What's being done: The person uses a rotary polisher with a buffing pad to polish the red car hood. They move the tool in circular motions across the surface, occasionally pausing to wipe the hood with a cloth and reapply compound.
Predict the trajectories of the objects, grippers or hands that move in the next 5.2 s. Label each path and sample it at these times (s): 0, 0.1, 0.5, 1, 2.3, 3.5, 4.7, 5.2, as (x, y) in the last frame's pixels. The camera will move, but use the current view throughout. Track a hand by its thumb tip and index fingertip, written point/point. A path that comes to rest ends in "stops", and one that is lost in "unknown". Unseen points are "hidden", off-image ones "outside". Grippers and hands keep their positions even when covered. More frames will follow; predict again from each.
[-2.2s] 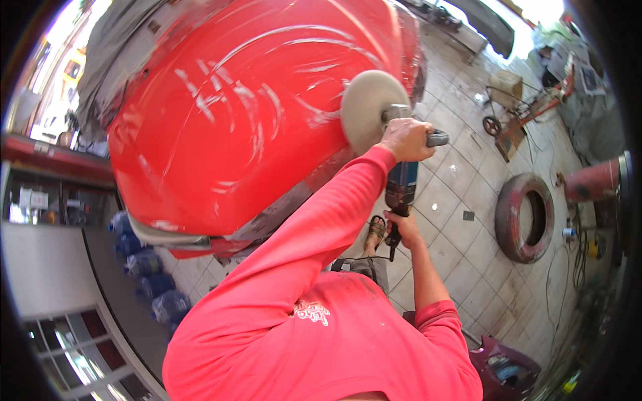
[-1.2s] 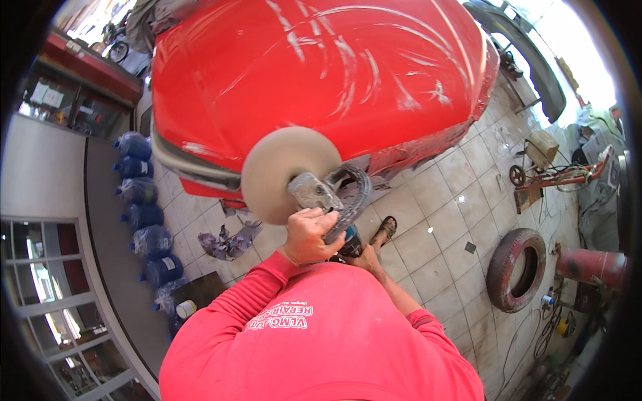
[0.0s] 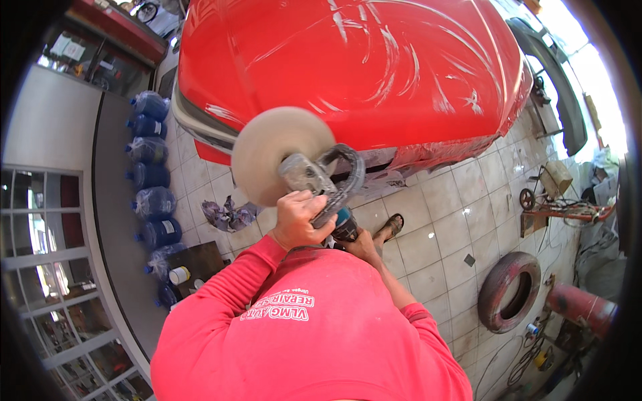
rotary polisher with buffing pad: (306, 178) (305, 179) (412, 170) (479, 158) (478, 157) (382, 175) (342, 176) (420, 167)
left hand: (336, 217)/(329, 203) (332, 216)/(328, 203) (437, 216)/(436, 201) (508, 189)/(506, 175) (504, 186)/(501, 175) (409, 219)/(406, 207) (365, 222)/(361, 212) (439, 211)/(438, 197)
right hand: (337, 243)/(344, 234) (337, 241)/(344, 232) (383, 244)/(388, 237) (431, 222)/(431, 225) (430, 223)/(430, 226) (366, 243)/(372, 234) (351, 243)/(357, 235) (380, 238)/(385, 235)

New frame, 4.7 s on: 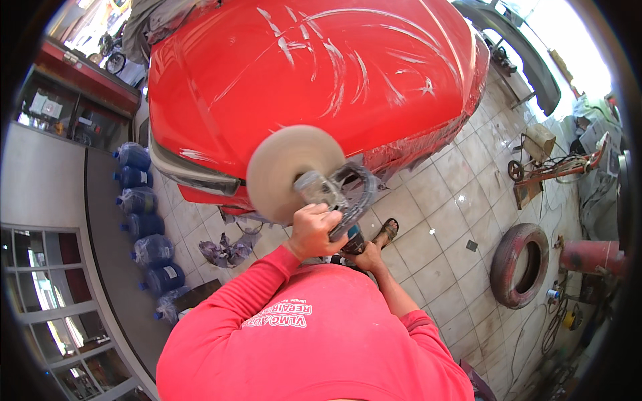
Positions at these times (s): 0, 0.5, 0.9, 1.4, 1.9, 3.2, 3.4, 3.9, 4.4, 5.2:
rotary polisher with buffing pad: (318, 193) (393, 167) (455, 140) (355, 171) (290, 190) (350, 176) (322, 195) (443, 141) (406, 167) (353, 155)
left hand: (345, 232)/(339, 223) (417, 205)/(413, 192) (483, 162)/(480, 153) (375, 219)/(365, 206) (308, 223)/(299, 215) (371, 217)/(367, 206) (350, 228)/(347, 220) (468, 170)/(466, 159) (429, 207)/(424, 194) (371, 178)/(367, 162)
right hand: (343, 255)/(348, 247) (371, 245)/(375, 241) (420, 211)/(423, 216) (359, 249)/(364, 240) (348, 245)/(342, 241) (351, 246)/(355, 242) (339, 256)/(345, 253) (408, 216)/(410, 220) (385, 242)/(389, 239) (368, 244)/(373, 244)

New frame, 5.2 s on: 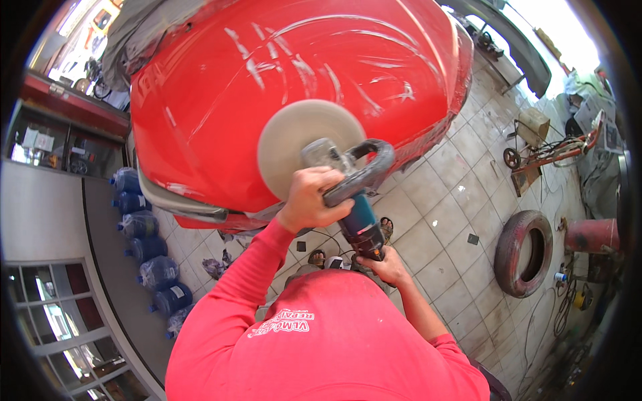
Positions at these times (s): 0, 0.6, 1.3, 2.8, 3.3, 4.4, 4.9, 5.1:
rotary polisher with buffing pad: (333, 175) (427, 123) (280, 192) (267, 187) (385, 148) (278, 188) (398, 134) (437, 116)
left hand: (349, 204)/(344, 188) (469, 131)/(453, 114) (292, 204)/(279, 203) (272, 201)/(262, 202) (422, 163)/(408, 152) (291, 201)/(279, 203) (433, 142)/(419, 131) (474, 118)/(459, 106)
right hand: (359, 260)/(365, 258) (420, 213)/(421, 218) (348, 260)/(359, 245) (328, 254)/(340, 240) (391, 237)/(390, 245) (333, 256)/(342, 244) (397, 222)/(394, 235) (434, 190)/(424, 209)

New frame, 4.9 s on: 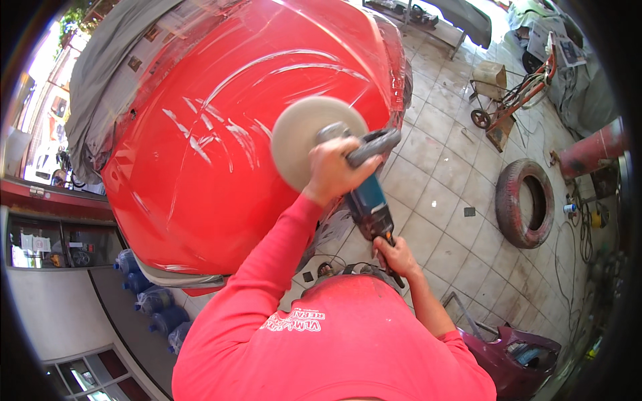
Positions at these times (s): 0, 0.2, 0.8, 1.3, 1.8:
rotary polisher with buffing pad: (343, 160) (377, 126) (295, 192) (297, 224) (392, 132)
left hand: (374, 160)/(358, 154) (413, 115)/(395, 108) (317, 196)/(306, 192) (321, 252)/(309, 250) (431, 142)/(419, 132)
right hand: (373, 240)/(376, 250) (399, 197)/(396, 217) (352, 257)/(358, 258) (347, 281)/(353, 268) (395, 218)/(397, 220)

